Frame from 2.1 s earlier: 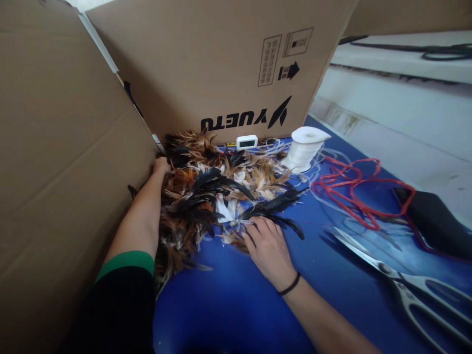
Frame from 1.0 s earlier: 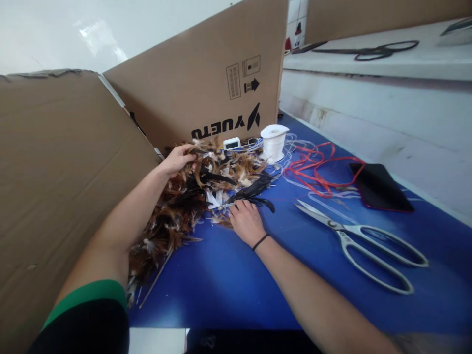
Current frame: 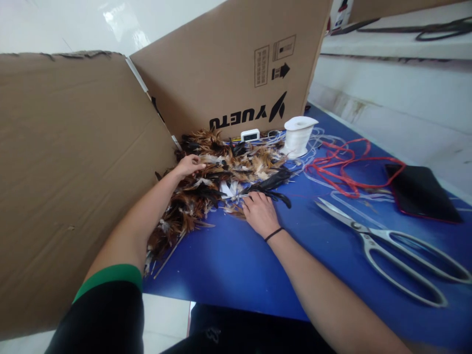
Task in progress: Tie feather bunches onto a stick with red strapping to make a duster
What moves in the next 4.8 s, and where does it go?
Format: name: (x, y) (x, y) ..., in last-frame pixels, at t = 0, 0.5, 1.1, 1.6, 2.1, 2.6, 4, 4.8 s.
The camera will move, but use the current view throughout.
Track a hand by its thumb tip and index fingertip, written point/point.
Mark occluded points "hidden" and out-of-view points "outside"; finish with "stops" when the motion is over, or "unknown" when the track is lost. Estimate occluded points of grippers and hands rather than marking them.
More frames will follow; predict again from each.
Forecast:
bunch of brown feathers with gray down: hidden hidden hidden (246, 161) (250, 175) (266, 179) (266, 185) (255, 190)
long narrow brown feather: (209, 159) (220, 137) (294, 218) stops
left hand: (205, 165)/(202, 162) (217, 141)/(219, 140) (250, 163)/(256, 163) (244, 167)/(244, 169) (248, 167)/(246, 173) (243, 186)/(244, 185) (264, 207)/(265, 201) (257, 201)/(256, 205)
right hand: (244, 204)/(243, 200) (245, 204)/(244, 203) (244, 204)/(244, 203) (244, 204)/(244, 204) (246, 190)/(245, 185) (281, 180)/(280, 183) (269, 201)/(272, 200) (290, 185)/(290, 185)

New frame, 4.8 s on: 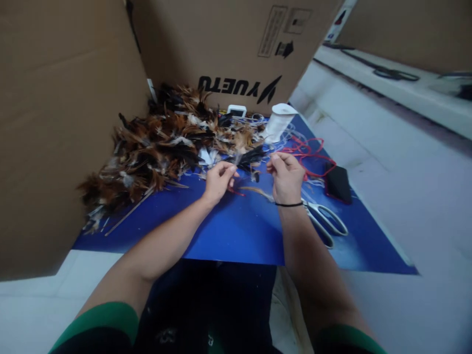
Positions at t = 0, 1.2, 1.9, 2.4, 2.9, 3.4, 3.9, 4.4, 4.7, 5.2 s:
bunch of brown feathers with gray down: (238, 155) (238, 156) (243, 160) (246, 158) (249, 159) (253, 162) (238, 151) (237, 150) (242, 155) (247, 159)
long narrow brown feather: (257, 191) (257, 191) hidden hidden hidden hidden (252, 188) (251, 172) (258, 160) (259, 159)
left hand: (238, 166)/(235, 171) (236, 164)/(232, 167) (241, 169)/(239, 171) (238, 172)/(240, 173) (237, 172)/(238, 175) (248, 172)/(244, 183) (235, 161)/(231, 169) (236, 163)/(232, 171) (242, 167)/(236, 175) (244, 170)/(239, 176)
right hand: (270, 156)/(269, 157) (254, 168)/(258, 163) (246, 170)/(248, 171) (242, 172)/(248, 173) (240, 171)/(244, 172) (244, 171)/(245, 176) (258, 186)/(259, 187) (258, 178)/(258, 180) (258, 166)/(266, 162) (256, 163)/(267, 158)

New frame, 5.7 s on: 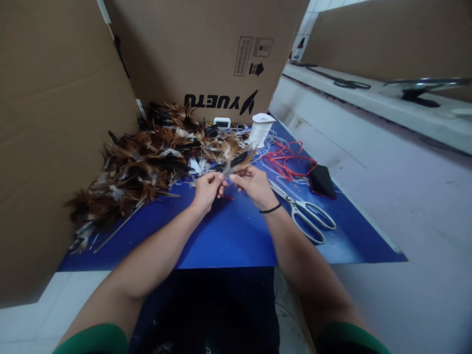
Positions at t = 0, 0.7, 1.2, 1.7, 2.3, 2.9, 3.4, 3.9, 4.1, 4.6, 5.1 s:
bunch of brown feathers with gray down: (229, 164) (238, 166) (238, 163) (239, 161) (207, 166) (205, 168) (205, 167) (208, 170) stops
dark brown feather: hidden hidden hidden hidden hidden hidden hidden (234, 139) (237, 129) (249, 112) hidden
left hand: (227, 173)/(225, 182) (233, 175)/(231, 185) (235, 180)/(230, 187) (236, 183)/(232, 188) (206, 179)/(205, 184) stops
right hand: (228, 176)/(235, 172) (229, 175)/(231, 179) (229, 176)/(231, 179) (231, 178)/(236, 185) (246, 157)/(246, 156) (221, 145)/(219, 141) (208, 130)/(201, 122) (235, 144)/(233, 142) (235, 134)/(235, 135) (248, 118)/(245, 119) (236, 149)/(230, 138)

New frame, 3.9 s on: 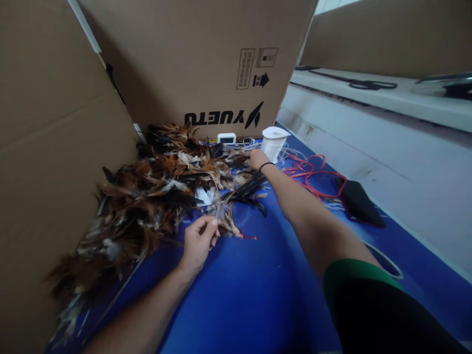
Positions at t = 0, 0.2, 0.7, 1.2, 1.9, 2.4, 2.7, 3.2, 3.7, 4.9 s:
bunch of brown feathers with gray down: (221, 207) (220, 208) (221, 210) (223, 209) (218, 207) (205, 198) (196, 198) (200, 198) (203, 200) (198, 199)
small feather bunch tied with red strap: (232, 228) (232, 228) (232, 228) (232, 228) (232, 228) (232, 228) (224, 226) (241, 206) (255, 202) (252, 201)
dark brown feather: (243, 157) (246, 148) (263, 132) hidden hidden hidden hidden hidden hidden hidden
left hand: (217, 218)/(220, 225) (217, 220)/(220, 225) (218, 221)/(220, 227) (218, 222)/(221, 228) (217, 220)/(219, 224) (202, 211)/(203, 213) stops
right hand: (245, 164)/(242, 160) (245, 154)/(245, 155) (262, 138)/(258, 140) (247, 170)/(239, 158) (244, 155)/(246, 154) (249, 186)/(241, 184) (233, 231)/(234, 228) (245, 217)/(248, 217) (253, 210)/(262, 201) (253, 210)/(253, 209)

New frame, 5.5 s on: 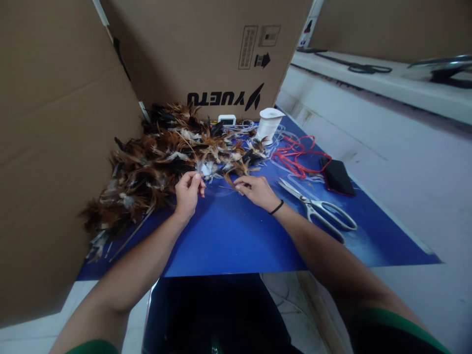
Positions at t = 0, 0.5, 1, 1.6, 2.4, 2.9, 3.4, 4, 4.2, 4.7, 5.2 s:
bunch of brown feathers with gray down: (198, 161) (194, 160) (239, 188) (257, 213) (264, 226) (266, 229) (267, 229) (273, 255) (270, 251) (263, 232) (219, 179)
small feather bunch tied with red strap: (233, 181) (232, 181) (237, 180) (242, 179) stops
brown feather with white base: hidden hidden hidden hidden hidden hidden hidden hidden (156, 199) (174, 179) (230, 193)
left hand: (201, 173)/(202, 178) (196, 172)/(198, 176) (221, 196)/(222, 201) (233, 213)/(238, 217) (235, 220)/(240, 221) (237, 222)/(240, 223) (238, 222)/(241, 224) (239, 240)/(245, 237) (238, 238)/(244, 235) (233, 225)/(239, 226) (216, 190)/(217, 196)
right hand: (238, 185)/(233, 186) (240, 181)/(235, 175) (210, 180)/(208, 179) (194, 181)/(194, 178) (185, 189)/(186, 189) (187, 184)/(191, 188) (215, 159)/(214, 161) (158, 205)/(150, 205) (157, 203)/(155, 204) (172, 183)/(177, 182) (230, 196)/(237, 198)

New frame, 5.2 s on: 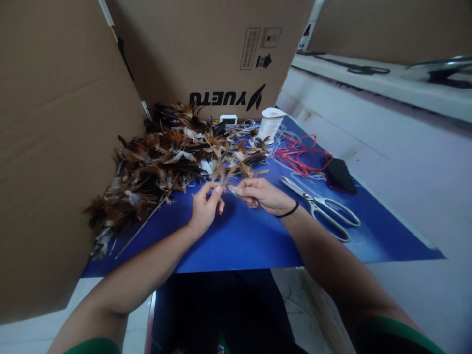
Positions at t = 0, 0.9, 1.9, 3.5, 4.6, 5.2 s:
bunch of brown feathers with gray down: (225, 175) (234, 178) (238, 178) (223, 170) stops
small feather bunch tied with red strap: (247, 172) hidden hidden hidden (231, 143) (253, 133)
brown feather with white base: (236, 190) (243, 191) (247, 180) hidden hidden hidden
left hand: (222, 186)/(223, 192) (230, 191)/(228, 195) (229, 191)/(228, 198) (217, 182)/(218, 190) stops

